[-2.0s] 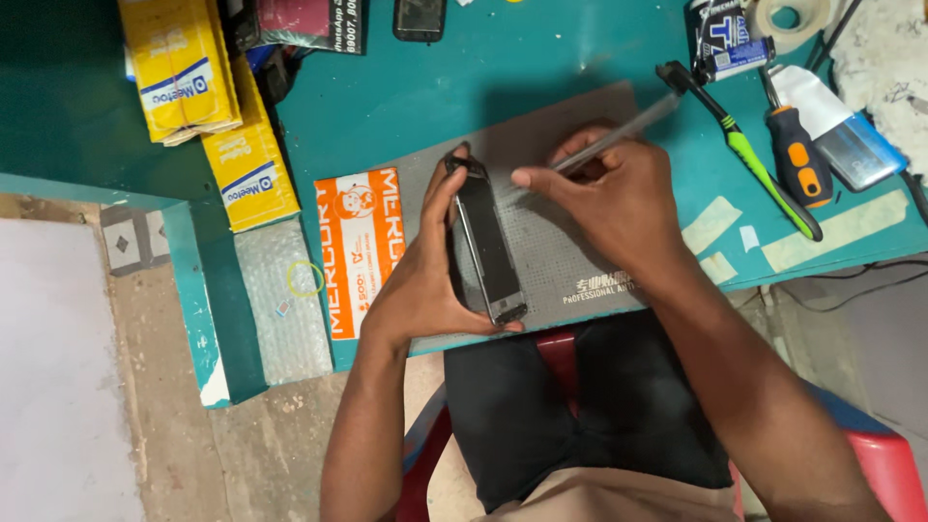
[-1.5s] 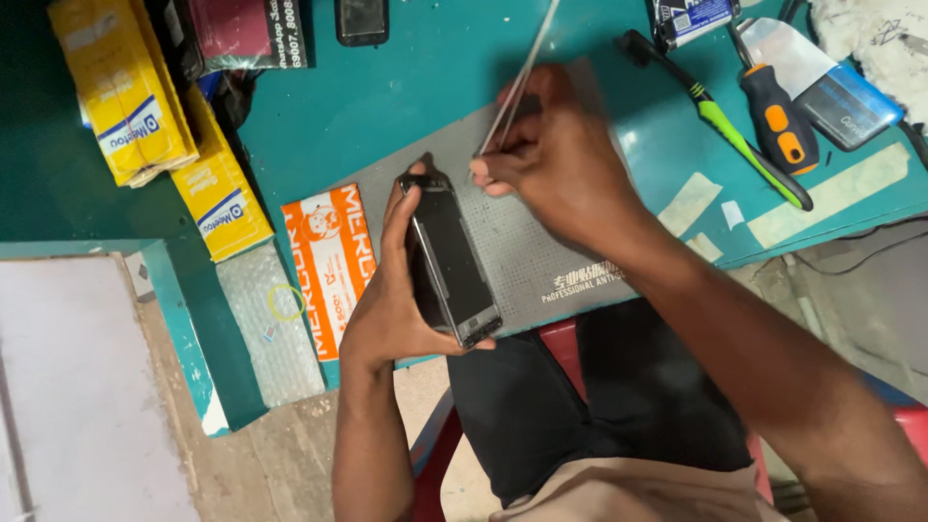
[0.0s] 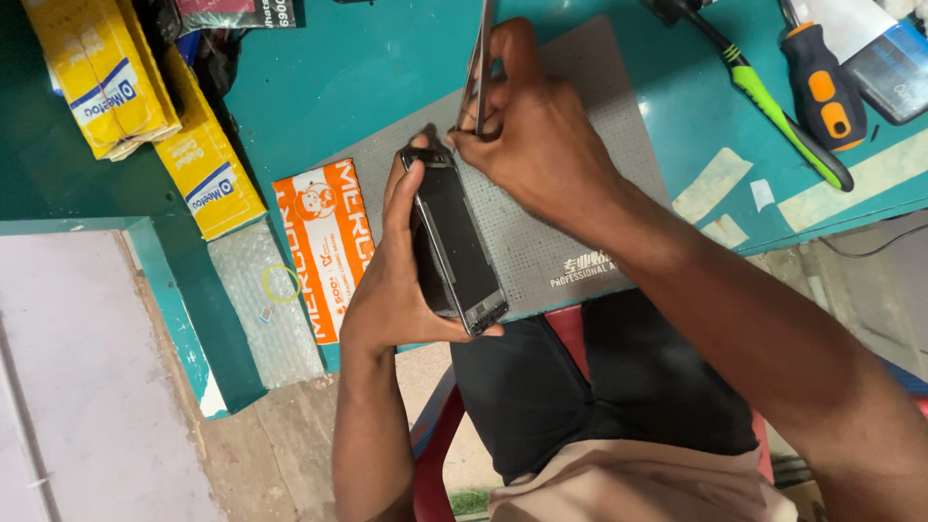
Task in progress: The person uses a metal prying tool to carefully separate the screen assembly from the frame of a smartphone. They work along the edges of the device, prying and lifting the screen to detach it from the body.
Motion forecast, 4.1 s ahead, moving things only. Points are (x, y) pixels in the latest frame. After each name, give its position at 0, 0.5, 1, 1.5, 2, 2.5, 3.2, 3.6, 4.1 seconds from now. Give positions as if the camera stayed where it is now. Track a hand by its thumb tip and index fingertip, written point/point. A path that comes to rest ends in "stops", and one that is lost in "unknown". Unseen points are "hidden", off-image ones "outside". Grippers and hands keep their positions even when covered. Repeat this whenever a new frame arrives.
metal tweezers: (481, 61) (481, 76) (502, 109) (509, 92) (515, 105) (512, 96) stops
left hand: (502, 340)/(416, 160) (501, 336)/(411, 165) (500, 343)/(410, 176) (502, 342)/(412, 179) (502, 342)/(419, 171) (499, 341)/(418, 164) (495, 340)/(414, 164) (490, 340)/(407, 166) (487, 341)/(389, 173)
right hand: (456, 134)/(486, 62) (462, 148)/(490, 74) (472, 182)/(502, 109) (469, 179)/(506, 110) (475, 185)/(515, 121) (473, 184)/(496, 120) (472, 174)/(500, 121) (466, 174)/(498, 120) (462, 175)/(493, 123)

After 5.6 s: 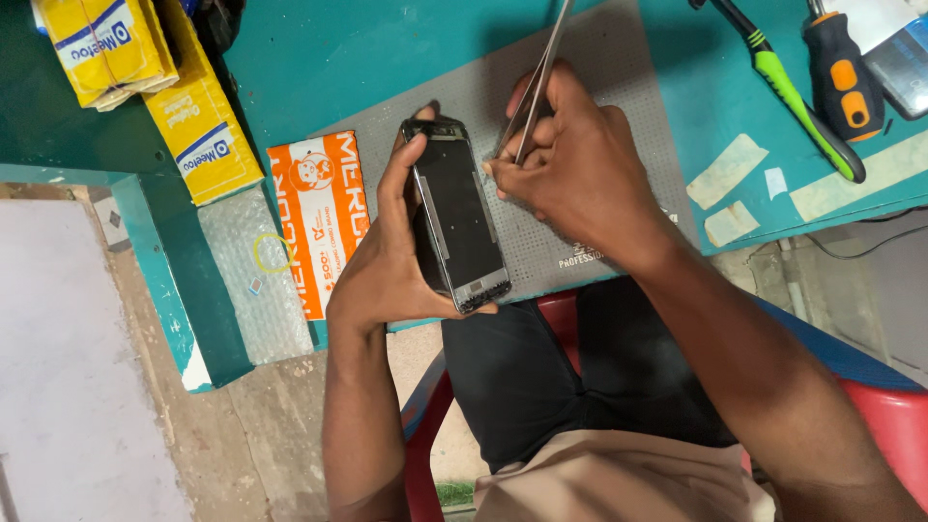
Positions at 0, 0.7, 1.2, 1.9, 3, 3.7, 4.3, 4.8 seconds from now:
metal tweezers: (538, 78) (536, 80) (538, 107) (535, 95) (548, 95) stops
right hand: (490, 164)/(518, 109) (491, 159)/(515, 104) (495, 190)/(523, 133) (495, 171)/(523, 120) (493, 175)/(525, 125) (490, 172)/(524, 120) (491, 174)/(521, 120) (493, 183)/(523, 130)

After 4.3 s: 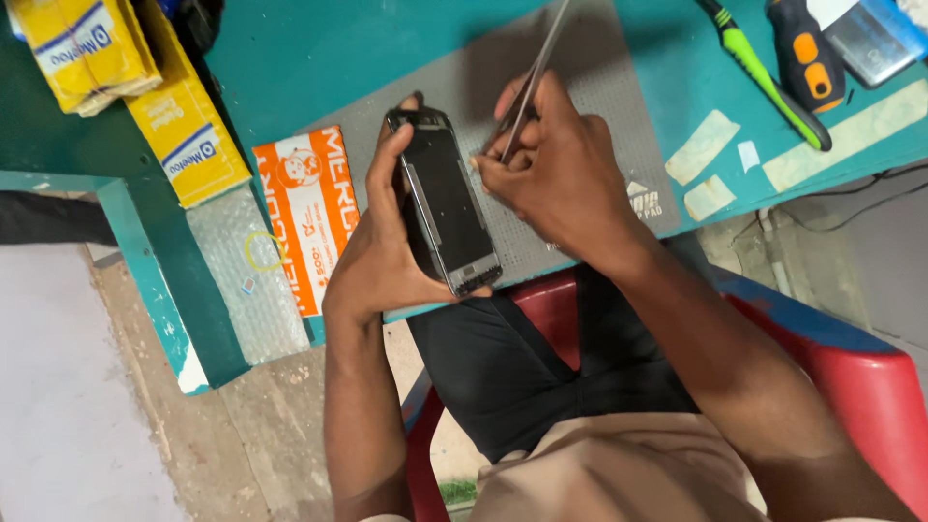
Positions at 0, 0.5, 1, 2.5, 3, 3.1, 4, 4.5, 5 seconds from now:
metal tweezers: (528, 86) (532, 90) (528, 87) (525, 95) (524, 101) (527, 89) (544, 149) (550, 155) (546, 139)
right hand: (479, 163)/(506, 110) (482, 171)/(508, 119) (480, 170)/(506, 116) (476, 171)/(501, 121) (482, 180)/(506, 130) (480, 168)/(504, 118) (502, 222)/(523, 176) (502, 228)/(526, 183) (498, 215)/(523, 167)

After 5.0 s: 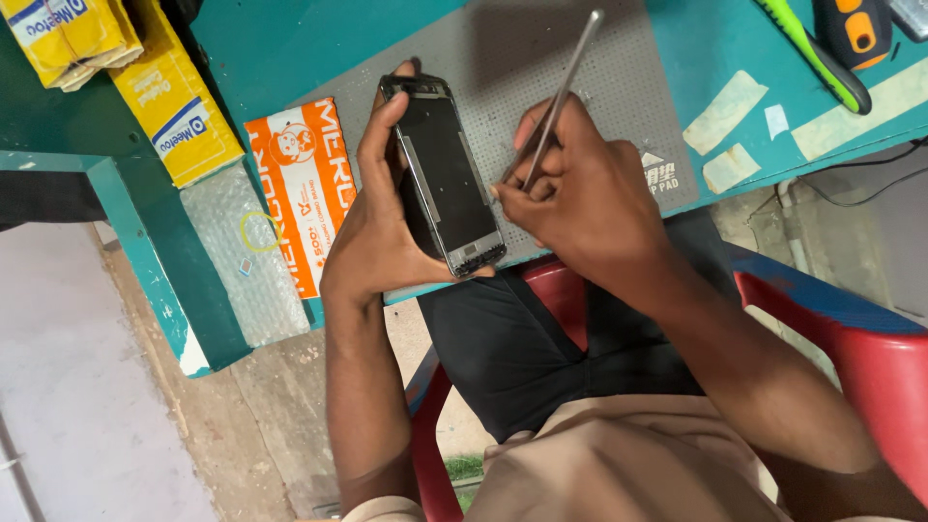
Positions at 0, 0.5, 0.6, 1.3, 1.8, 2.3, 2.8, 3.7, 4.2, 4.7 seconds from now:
black smartphone frame: (442, 175) (441, 173) (442, 175) (440, 177) (440, 175) (437, 179) (445, 175) (445, 209) (446, 205) (450, 195)
metal tweezers: (552, 110) (555, 103) (555, 114) (555, 134) (553, 137) (559, 152) (572, 150) (576, 178) (572, 180) (581, 176)
left hand: (496, 278)/(393, 102) (495, 277)/(392, 100) (495, 279)/(392, 101) (493, 280)/(390, 103) (494, 279)/(389, 104) (495, 281)/(388, 106) (492, 280)/(396, 98) (489, 308)/(394, 123) (491, 299)/(398, 117) (494, 298)/(406, 106)
right hand: (502, 192)/(528, 141) (501, 186)/(529, 140) (501, 189)/(529, 144) (503, 206)/(532, 160) (505, 211)/(531, 167) (507, 226)/(530, 183) (512, 215)/(542, 170) (529, 233)/(539, 206) (530, 232)/(540, 191) (535, 231)/(546, 185)

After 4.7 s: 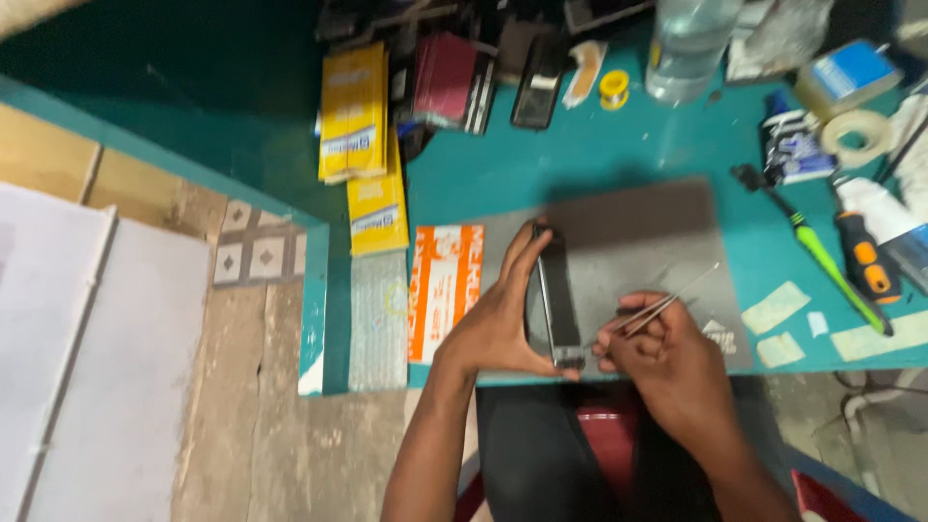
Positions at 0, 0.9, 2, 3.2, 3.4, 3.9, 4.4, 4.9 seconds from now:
metal tweezers: (654, 309) (650, 296) (644, 285) stops
right hand: (612, 341)/(625, 310) (600, 327)/(623, 301) (591, 320)/(621, 295) (591, 333)/(616, 301) (591, 324)/(619, 299) stops

